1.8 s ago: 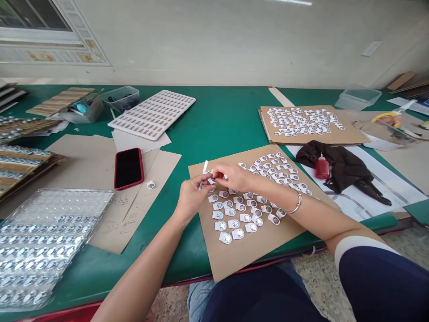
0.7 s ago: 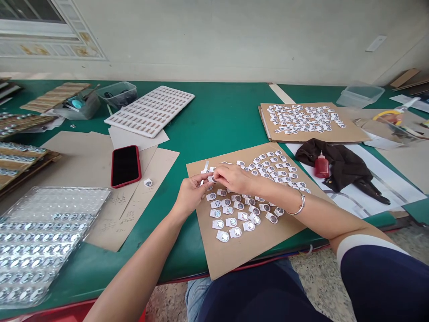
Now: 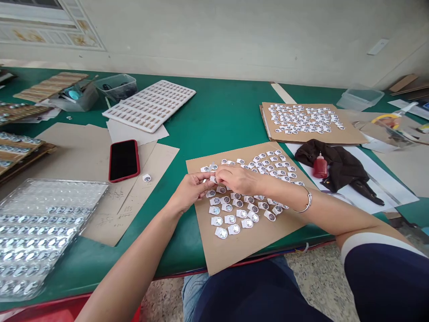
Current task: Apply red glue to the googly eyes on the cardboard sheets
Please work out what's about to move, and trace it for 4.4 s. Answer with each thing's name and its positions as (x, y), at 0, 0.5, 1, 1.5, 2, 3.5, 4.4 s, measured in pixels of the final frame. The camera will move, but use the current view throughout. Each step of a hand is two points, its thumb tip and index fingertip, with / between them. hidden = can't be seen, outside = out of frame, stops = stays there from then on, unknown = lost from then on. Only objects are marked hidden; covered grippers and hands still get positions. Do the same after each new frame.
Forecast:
metal tweezers: (202, 182) (202, 171) (201, 162) (178, 165) (177, 158) (205, 172) (207, 174)
googly eye on white tab: (213, 179) (209, 175) (204, 172) (191, 168) (193, 162) (213, 181) (214, 183)
right hand: (221, 180)/(218, 184) (232, 164)/(225, 159) (249, 162)/(244, 161) (147, 144)/(145, 142) (155, 141)/(156, 139) (219, 179)/(216, 181) (221, 180)/(217, 184)

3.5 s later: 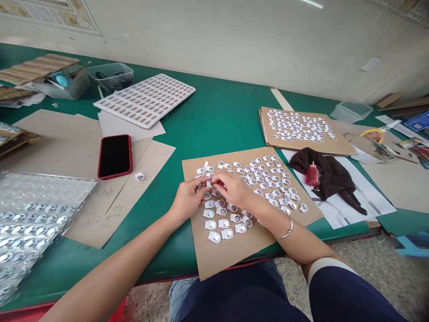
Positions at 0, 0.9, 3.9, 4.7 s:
red glue squeeze bottle: (312, 174) (312, 174) (314, 176) (330, 148)
metal tweezers: (202, 174) (204, 176) hidden (176, 152)
googly eye on white tab: (209, 183) (210, 185) (208, 194) (208, 194)
right hand: (216, 183)/(213, 185) (217, 184)/(214, 188) (318, 181)/(307, 171) (332, 146)/(316, 146)

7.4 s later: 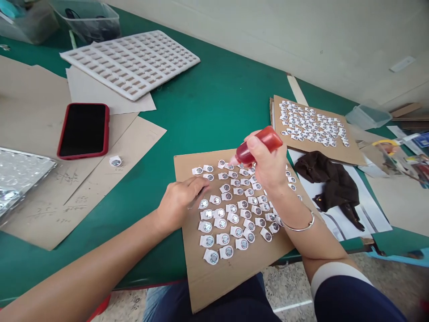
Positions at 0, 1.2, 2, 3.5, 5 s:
red glue squeeze bottle: (256, 148) (233, 154) (221, 160) stops
metal tweezers: (198, 197) (206, 204) stops
left hand: (207, 189)/(210, 186) (204, 196)/(208, 199) stops
right hand: (248, 137)/(248, 141) (218, 152)/(224, 156) (205, 164)/(215, 164) (205, 163)/(218, 165) (208, 159)/(218, 162)

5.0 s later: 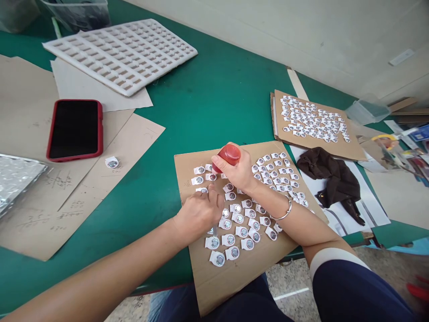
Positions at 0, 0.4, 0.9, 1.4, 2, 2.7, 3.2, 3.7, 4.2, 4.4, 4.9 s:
red glue squeeze bottle: (227, 157) (228, 154) (229, 156) (232, 164) (252, 177) (245, 175) (244, 177) (242, 183) stops
metal tweezers: (212, 202) (213, 204) (212, 207) (205, 191) (196, 177) stops
left hand: (210, 198)/(214, 197) (210, 198)/(214, 196) (208, 198)/(211, 200) (210, 187)/(209, 193) (213, 180)/(209, 183) stops
right hand: (211, 158)/(222, 161) (213, 156)/(224, 160) (212, 158)/(225, 160) (215, 170)/(225, 163) (240, 178)/(244, 170) (235, 177)/(238, 169) (234, 178)/(237, 170) (230, 185)/(236, 175) stops

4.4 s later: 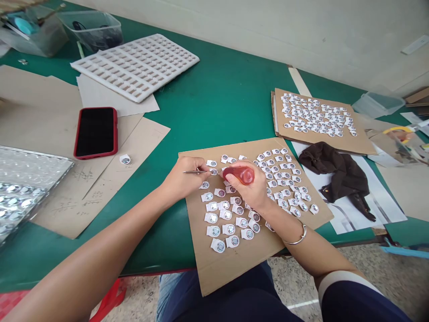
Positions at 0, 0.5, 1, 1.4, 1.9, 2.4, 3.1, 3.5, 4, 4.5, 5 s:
red glue squeeze bottle: (238, 174) (238, 175) (237, 175) (236, 175) (269, 158) (290, 129) (271, 128) (240, 129) (220, 140) stops
metal tweezers: (198, 172) (198, 171) (198, 171) (197, 171) (191, 165) (192, 164) (197, 168) (208, 185) (215, 188) stops
left hand: (212, 174)/(209, 177) (211, 173)/(209, 178) (211, 173)/(209, 178) (211, 173)/(208, 178) (210, 169)/(206, 170) (211, 163)/(207, 165) (210, 167)/(209, 169) (207, 177)/(211, 180) (211, 180)/(213, 184) stops
right hand: (228, 176)/(233, 167) (228, 176)/(232, 167) (227, 177)/(231, 168) (226, 176)/(230, 168) (275, 152)/(264, 150) (300, 114)/(280, 122) (275, 112)/(263, 123) (233, 117)/(233, 127) (205, 140)/(217, 145) stops

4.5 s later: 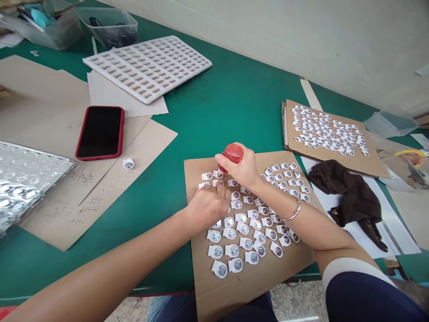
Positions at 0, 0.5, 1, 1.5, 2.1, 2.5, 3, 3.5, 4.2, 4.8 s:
red glue squeeze bottle: (231, 156) (231, 156) (231, 154) (232, 155) (231, 155) (233, 154) (235, 158) (237, 162) (238, 156) (236, 154)
left hand: (218, 194)/(220, 196) (218, 194)/(220, 197) (217, 194)/(219, 196) (217, 195)/(220, 196) (219, 195)/(220, 195) (218, 195)/(220, 194) (225, 199)/(223, 205) (222, 200)/(221, 203) (216, 193)/(218, 197) (216, 194)/(219, 198)

